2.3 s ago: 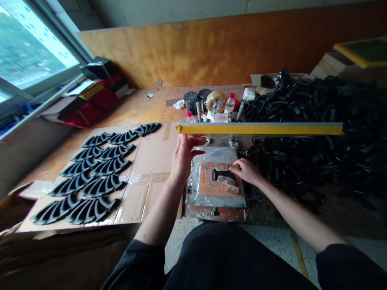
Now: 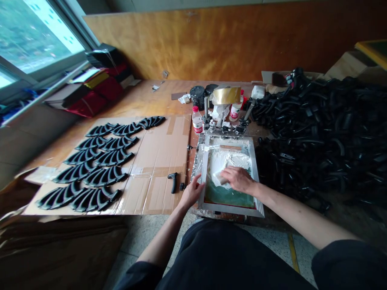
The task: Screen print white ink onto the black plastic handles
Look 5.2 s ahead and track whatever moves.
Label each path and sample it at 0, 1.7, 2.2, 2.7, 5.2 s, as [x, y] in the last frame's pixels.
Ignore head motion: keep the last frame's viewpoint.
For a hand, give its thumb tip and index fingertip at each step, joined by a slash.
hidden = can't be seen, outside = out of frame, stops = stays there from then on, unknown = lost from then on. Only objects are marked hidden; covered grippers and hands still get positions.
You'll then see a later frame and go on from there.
hinged screen printing frame: [230, 175] [265, 134] [265, 134] [239, 176] [262, 134]
ink squeegee: [219, 177] [226, 118] stops
black plastic handle: hidden [161, 180] [169, 185] stops
black plastic handle: hidden hidden [239, 171] hidden [159, 185]
left hand: [204, 183]/[202, 176] [170, 180]/[172, 189] [186, 150]/[187, 154] [200, 170]/[203, 167] [166, 184]/[165, 195]
right hand: [227, 176]/[222, 178] [263, 182]/[257, 182] [244, 171]/[237, 165] [263, 161]/[257, 160] [264, 179]/[267, 178]

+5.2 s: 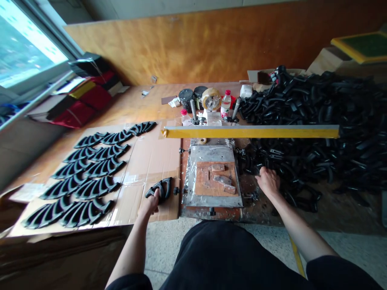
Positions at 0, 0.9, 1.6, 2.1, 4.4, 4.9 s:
hinged screen printing frame: [251, 131] [228, 175] [223, 174] [225, 175] [229, 171] [222, 174]
ink squeegee: [213, 119] [213, 119] [222, 180] [212, 164] [212, 138] [209, 176]
left hand: [160, 189]/[160, 201] [189, 176]/[194, 172] [197, 185]/[195, 178] [197, 183]/[194, 176] [184, 168]/[193, 166] [197, 186]/[194, 177]
right hand: [257, 175]/[259, 174] [247, 157]/[248, 154] [225, 179]/[222, 183] [216, 168]/[209, 162] unknown

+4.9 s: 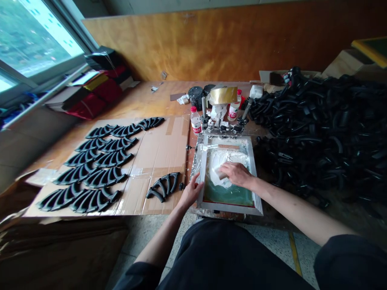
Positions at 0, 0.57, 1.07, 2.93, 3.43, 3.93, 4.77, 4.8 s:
hinged screen printing frame: [228, 173] [229, 175] [268, 141] [249, 129] [249, 129] [233, 178] [228, 174] [228, 174]
ink squeegee: [218, 173] [220, 166] [224, 122] [224, 122] [224, 122] [224, 122] [219, 177] [219, 179]
black plastic handle: hidden hidden [225, 173] [147, 198] stops
black plastic handle: hidden hidden hidden [220, 168] [217, 176] hidden hidden hidden
left hand: [202, 183]/[200, 174] [203, 182]/[200, 174] [186, 135]/[201, 133] [156, 191]/[156, 201] [174, 148]/[179, 147] [197, 171]/[200, 166] [202, 179]/[200, 173] [202, 179]/[200, 173]

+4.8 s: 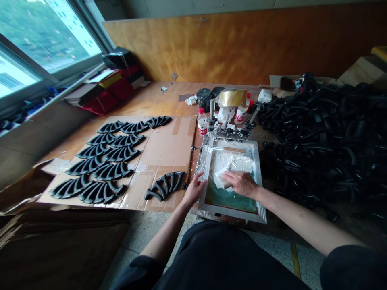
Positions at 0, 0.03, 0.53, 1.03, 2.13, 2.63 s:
hinged screen printing frame: [232, 177] [232, 177] [247, 171] [268, 140] stops
ink squeegee: [224, 180] [223, 182] [231, 140] [231, 140] hidden hidden
black plastic handle: [180, 180] [180, 180] [180, 180] [180, 180] [162, 170] [162, 167]
black plastic handle: [173, 181] [173, 181] [173, 181] [173, 181] [160, 171] [161, 169]
black plastic handle: [160, 188] [160, 188] [160, 188] [160, 188] [160, 188] [162, 178]
black plastic handle: [153, 194] [153, 194] [153, 194] [153, 194] [153, 194] [141, 172]
black plastic handle: hidden hidden hidden [225, 173] [143, 180] [141, 181]
left hand: [205, 180]/[204, 174] [205, 180]/[204, 174] [195, 153]/[206, 157] [215, 172]/[221, 174] [146, 177]/[148, 186] [164, 186]/[160, 177]

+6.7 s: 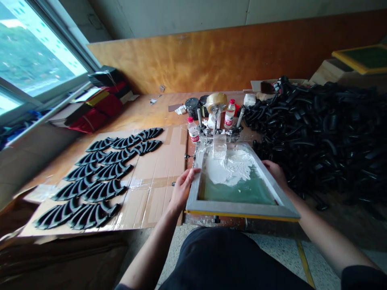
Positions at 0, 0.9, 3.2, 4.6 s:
ink squeegee: [220, 147] [214, 181] [218, 146] [218, 146]
left hand: [194, 171]/[199, 170] [202, 186]/[199, 179] [194, 172]/[199, 171] [184, 161]/[197, 162]
right hand: [261, 158]/[255, 158] [226, 182]/[220, 184] unknown

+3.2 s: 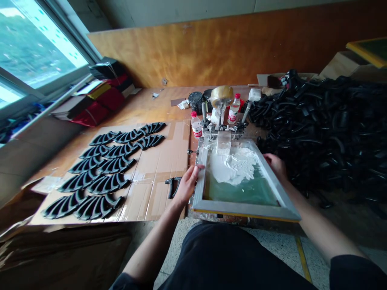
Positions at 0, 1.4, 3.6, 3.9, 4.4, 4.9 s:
hinged screen printing frame: [238, 176] [243, 169] [231, 177] [230, 178] [233, 178] [273, 133]
ink squeegee: [224, 143] [224, 143] [224, 155] [228, 183] [224, 156] [226, 120]
left hand: [198, 168]/[204, 167] [189, 156]/[201, 157] [206, 184]/[203, 174] [206, 185]/[203, 176] [206, 182]/[202, 173] [192, 140]/[202, 138]

